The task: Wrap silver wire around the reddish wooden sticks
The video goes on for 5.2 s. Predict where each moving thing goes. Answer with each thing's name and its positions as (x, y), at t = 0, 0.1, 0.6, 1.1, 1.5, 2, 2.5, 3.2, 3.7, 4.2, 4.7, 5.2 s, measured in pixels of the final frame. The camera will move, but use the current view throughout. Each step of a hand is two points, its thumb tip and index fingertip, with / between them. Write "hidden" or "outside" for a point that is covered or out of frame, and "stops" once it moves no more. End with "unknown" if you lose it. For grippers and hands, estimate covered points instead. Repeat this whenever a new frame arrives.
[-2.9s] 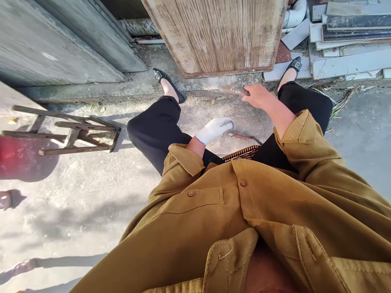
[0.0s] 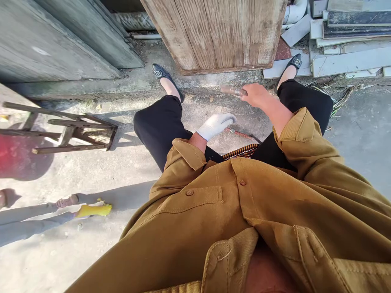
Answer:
wire-wrapped wooden stick handle: (244, 93) (245, 101) (237, 81) (245, 117) (233, 96) (246, 117) (239, 85) (236, 124) (243, 95) (234, 85) (246, 117) (234, 79)
small coil of silver wire: (230, 120) (228, 117) (226, 113) (221, 109) (224, 114) (225, 116) (227, 113) (227, 118) (230, 118) (222, 112) stops
left hand: (230, 122)/(235, 124) (228, 119)/(232, 121) (227, 115)/(233, 116) (222, 111)/(227, 113) (226, 116)/(230, 119) (226, 117)/(230, 120) (228, 116)/(233, 118) (230, 118)/(233, 121) (231, 120)/(234, 123) (229, 112)/(234, 115) (229, 112)/(229, 118) (227, 109)/(229, 115)
right hand: (242, 99)/(243, 96) (244, 109)/(243, 106) (229, 91)/(232, 91) (245, 124)/(242, 123) (230, 106)/(231, 106) (247, 122)/(246, 121) (233, 95)/(235, 95) (239, 129)/(242, 127) (240, 102)/(239, 100) (230, 95)/(236, 95) (245, 125)/(247, 121) (227, 91)/(232, 91)

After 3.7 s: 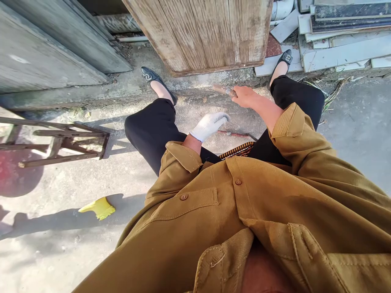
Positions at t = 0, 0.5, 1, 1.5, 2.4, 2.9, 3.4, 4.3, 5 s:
wire-wrapped wooden stick handle: (236, 94) (225, 83) (240, 116) (225, 77) (229, 81) (242, 116) (240, 70) (236, 98) (234, 117)
small coil of silver wire: (224, 117) (216, 112) (218, 113) (216, 111) (221, 114) (216, 107) (225, 114) (224, 113) (215, 107)
left hand: (225, 119)/(228, 122) (222, 112)/(227, 114) (222, 111)/(223, 117) (220, 108)/(222, 114) (225, 111)/(226, 118) (218, 109)/(220, 115) (228, 117)/(229, 122) (231, 116)/(230, 121) (220, 108)/(220, 113)
right hand: (233, 101)/(232, 99) (222, 94)/(228, 93) (240, 123)/(242, 120) (218, 90)/(224, 90) (224, 92)/(229, 91) (243, 122)/(238, 121) (232, 82)/(239, 81) unknown

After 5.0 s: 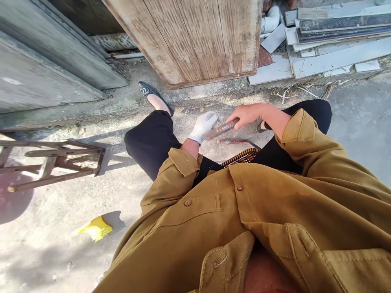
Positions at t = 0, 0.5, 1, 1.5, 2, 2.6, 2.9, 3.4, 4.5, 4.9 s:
wire-wrapped wooden stick handle: (232, 125) (239, 108) (231, 91) (242, 110) (229, 113) (242, 116) (239, 132) (239, 98) (242, 104) (238, 132)
small coil of silver wire: (213, 116) (224, 124) (219, 119) (224, 123) (225, 124) (227, 126) (222, 120) (227, 125) (227, 126) (220, 119)
left hand: (218, 116)/(218, 121) (225, 125)/(228, 127) (223, 119)/(225, 124) (226, 125)/(227, 128) (218, 117)/(220, 121) (229, 127)/(229, 131) (224, 123)/(225, 126) (229, 127)/(230, 132) (230, 128)/(232, 132) (223, 120)/(225, 124)
right hand: (236, 129)/(230, 129) (239, 113)/(240, 111) (233, 106)/(234, 103) (242, 115)/(242, 112) (232, 123)/(231, 121) (243, 122)/(243, 121) (243, 138)/(241, 136) (236, 105)/(238, 104) (242, 110)/(243, 107) (244, 135)/(242, 136)

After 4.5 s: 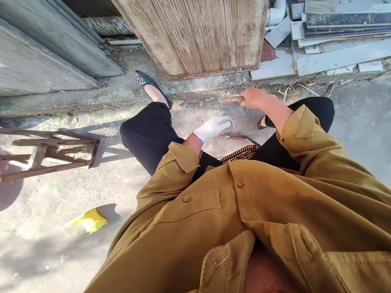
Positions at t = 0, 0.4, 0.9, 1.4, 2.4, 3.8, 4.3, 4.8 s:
wire-wrapped wooden stick handle: (243, 99) (238, 128) (240, 89) (237, 128) (239, 126) (239, 78) (244, 122) (234, 82)
small coil of silver wire: (227, 122) (220, 114) (226, 119) (222, 115) (221, 114) (224, 116) (226, 120) (224, 115)
left hand: (230, 123)/(232, 128) (223, 115)/(224, 120) (228, 121)/(230, 126) (224, 117)/(224, 121) (225, 117)/(225, 121) (226, 118)/(229, 122) (229, 122)/(229, 127) (226, 118)/(229, 122)
right hand: (242, 106)/(244, 103) (243, 132)/(242, 133) (238, 97)/(238, 97) (242, 132)/(242, 132) (244, 132)/(243, 132) (237, 88)/(241, 88) (248, 127)/(249, 126) (228, 97)/(233, 96)

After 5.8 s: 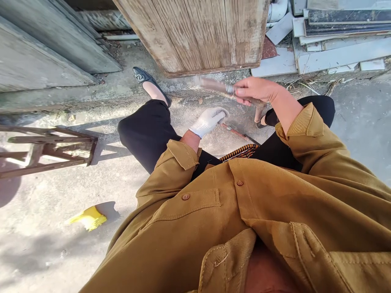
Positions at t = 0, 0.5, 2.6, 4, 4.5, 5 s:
wire-wrapped wooden stick handle: (232, 90) (242, 109) (241, 121) (229, 108) (242, 112) (232, 95)
small coil of silver wire: (222, 112) (225, 118) (225, 122) hidden (226, 120) (221, 113)
left hand: (224, 115)/(227, 119) (228, 121)/(229, 125) (226, 123)/(229, 126) unknown
right hand: (226, 100)/(235, 103) (241, 115)/(244, 113) (243, 126)/(245, 125) (229, 119)/(232, 117) (242, 119)/(243, 117) (228, 105)/(236, 103)

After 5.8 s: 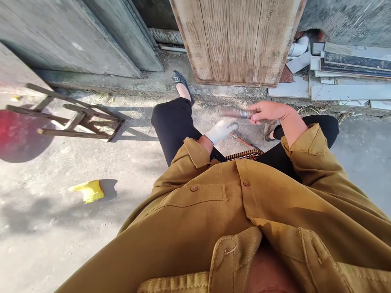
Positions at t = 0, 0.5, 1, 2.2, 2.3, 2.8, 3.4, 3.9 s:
wire-wrapped wooden stick handle: (247, 115) (252, 123) (248, 113) (246, 108) (250, 95) (252, 132) (255, 86) (256, 125)
right hand: (247, 124)/(250, 123) (253, 128)/(252, 126) (250, 123)/(251, 121) (246, 117)/(246, 119) (248, 106)/(246, 108) (256, 138)/(255, 137) (245, 96)/(247, 97) (257, 132)/(256, 128)

